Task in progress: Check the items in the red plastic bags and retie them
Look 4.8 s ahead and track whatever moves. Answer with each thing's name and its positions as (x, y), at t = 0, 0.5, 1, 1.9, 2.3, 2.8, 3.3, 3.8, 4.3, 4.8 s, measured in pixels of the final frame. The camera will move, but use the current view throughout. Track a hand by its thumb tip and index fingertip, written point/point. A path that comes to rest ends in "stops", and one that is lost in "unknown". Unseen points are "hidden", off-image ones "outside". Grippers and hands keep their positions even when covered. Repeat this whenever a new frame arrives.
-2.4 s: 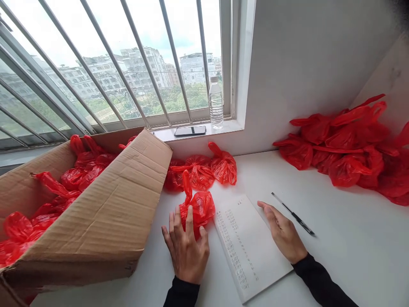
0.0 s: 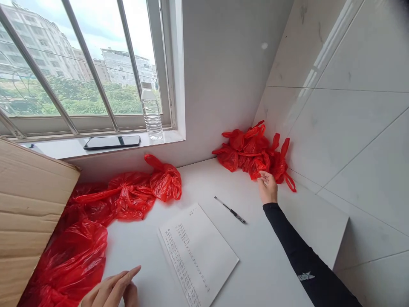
knotted red plastic bag: (239, 140) (237, 140) (225, 159) (137, 292) outside outside outside outside outside outside
right hand: (258, 176)/(258, 171) (244, 139)/(245, 138) unknown

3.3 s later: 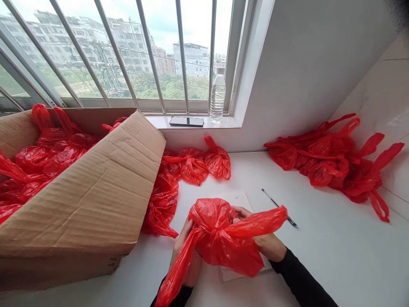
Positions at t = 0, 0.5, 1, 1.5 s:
knotted red plastic bag: (224, 235) (229, 239) (226, 241) (230, 253)
left hand: (195, 223)/(203, 214) (212, 226)/(215, 213) (214, 227)/(214, 212) (218, 228)/(224, 225)
right hand: (234, 229)/(228, 211) (238, 215)/(230, 213) (237, 218)/(226, 213) (234, 225)/(226, 219)

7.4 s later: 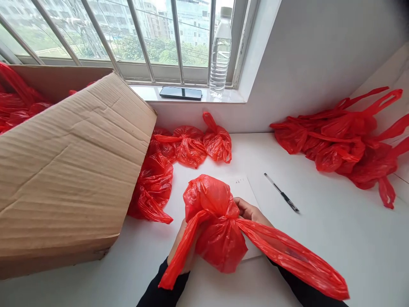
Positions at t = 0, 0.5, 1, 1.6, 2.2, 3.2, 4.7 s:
knotted red plastic bag: (216, 222) (211, 217) (213, 215) (204, 213) (209, 214) (203, 200) (206, 209)
right hand: (228, 226)/(223, 208) (233, 221)/(222, 198) (232, 223)/(228, 206) (229, 225)/(217, 210) (232, 215)/(225, 199) (232, 207)/(231, 207) (224, 226)/(217, 207)

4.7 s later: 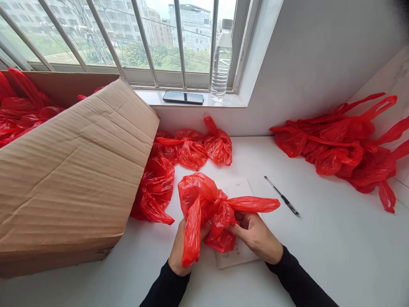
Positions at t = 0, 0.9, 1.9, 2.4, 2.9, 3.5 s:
knotted red plastic bag: (207, 210) (214, 222) (212, 220) (203, 221) (189, 182) (187, 183)
left hand: (213, 224)/(211, 204) (212, 237)/(212, 235) (192, 211)/(190, 195) (187, 203)/(190, 193) (190, 178)/(181, 156) (200, 182)/(199, 166)
right hand: (224, 227)/(218, 208) (233, 213)/(225, 201) (237, 207)/(234, 196) (227, 239)/(239, 249) (229, 216)/(227, 232) (227, 216)/(226, 229)

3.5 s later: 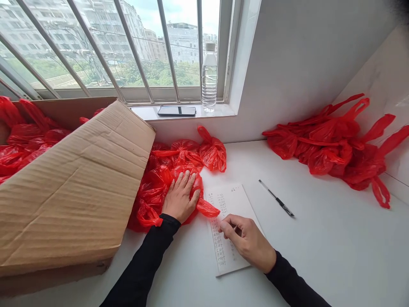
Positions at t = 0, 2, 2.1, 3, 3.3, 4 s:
knotted red plastic bag: (281, 142) (281, 142) (281, 142) (281, 142) (281, 141) (283, 151)
left hand: (196, 190)/(195, 175) (194, 183)/(191, 169) (194, 183)/(191, 169) (197, 183)/(192, 169) (197, 184)/(192, 169) (194, 178)/(191, 166)

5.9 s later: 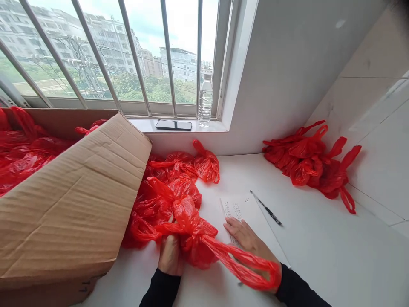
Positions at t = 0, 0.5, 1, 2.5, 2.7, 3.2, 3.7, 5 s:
knotted red plastic bag: (193, 233) (212, 257) (216, 260) (218, 242) (214, 240) (213, 239) (209, 237) (213, 232)
white notebook with handwriting: (252, 236) (264, 231) stops
left hand: (185, 216)/(187, 207) (207, 230)/(205, 220) (218, 237)/(218, 227) (217, 246)/(215, 237) (218, 247)/(215, 239) (215, 244)/(216, 239) (209, 240)/(208, 229) (206, 235)/(204, 222)
right hand: (231, 248)/(224, 227) (229, 216)/(221, 220) (219, 224)/(214, 224) (225, 221)/(222, 223) (222, 224)/(216, 221) (223, 223)/(218, 226) (221, 226)/(212, 225) (225, 220)/(217, 219)

